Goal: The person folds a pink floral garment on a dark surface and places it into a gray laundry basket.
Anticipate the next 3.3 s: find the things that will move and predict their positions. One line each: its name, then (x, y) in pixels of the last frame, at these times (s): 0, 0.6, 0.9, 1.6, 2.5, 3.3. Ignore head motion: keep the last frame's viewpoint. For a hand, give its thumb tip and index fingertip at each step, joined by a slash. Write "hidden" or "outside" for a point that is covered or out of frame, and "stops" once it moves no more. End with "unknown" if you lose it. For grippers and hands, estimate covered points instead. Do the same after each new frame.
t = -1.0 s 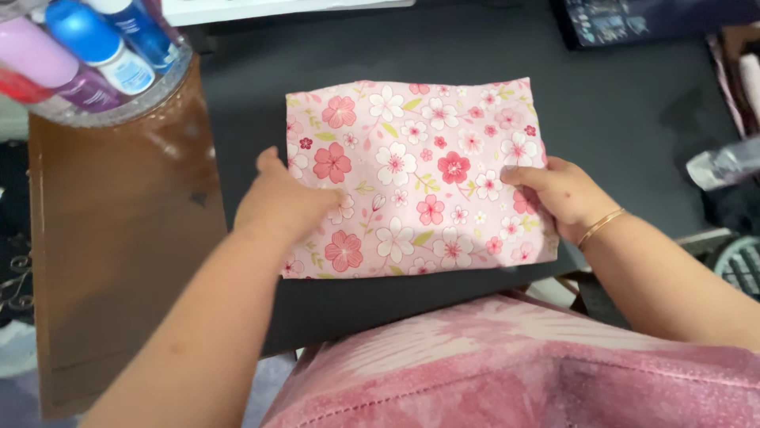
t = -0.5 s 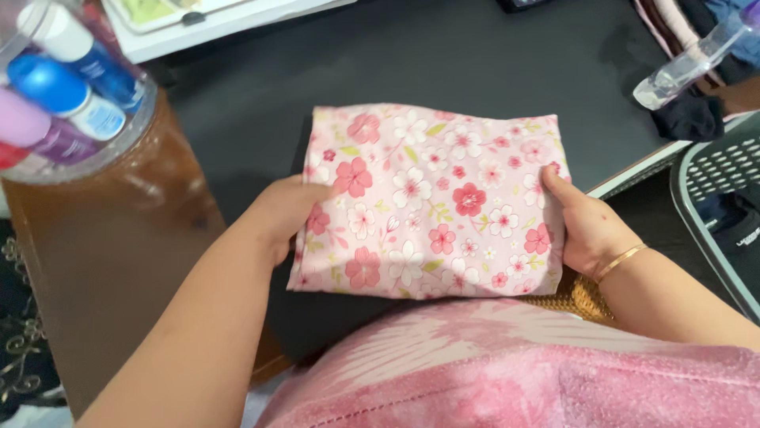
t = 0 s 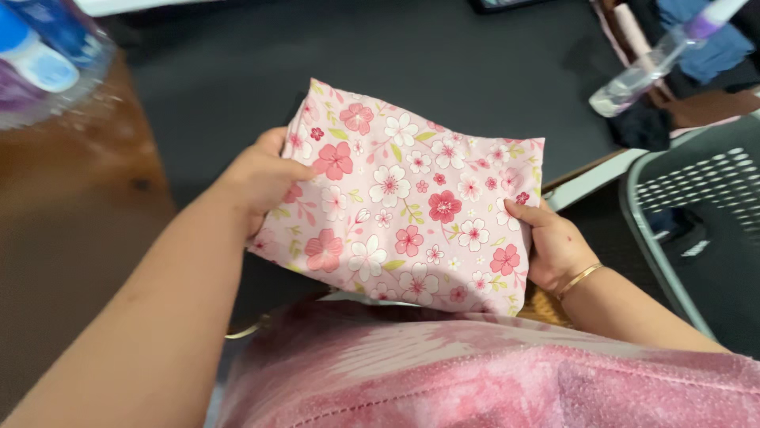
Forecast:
folded pink floral garment: (406, 203) (642, 216) (681, 227) (646, 249) (667, 249) (713, 268)
left hand: (320, 168)/(310, 135) (570, 179)/(548, 144) (614, 174)/(606, 143) (560, 223)/(557, 198) (633, 278)/(646, 224) (631, 275)/(639, 240)
right hand: (512, 202)/(501, 183) outside/(730, 211) outside (755, 278)/(745, 269) (685, 284)/(725, 245) (697, 308)/(740, 265)

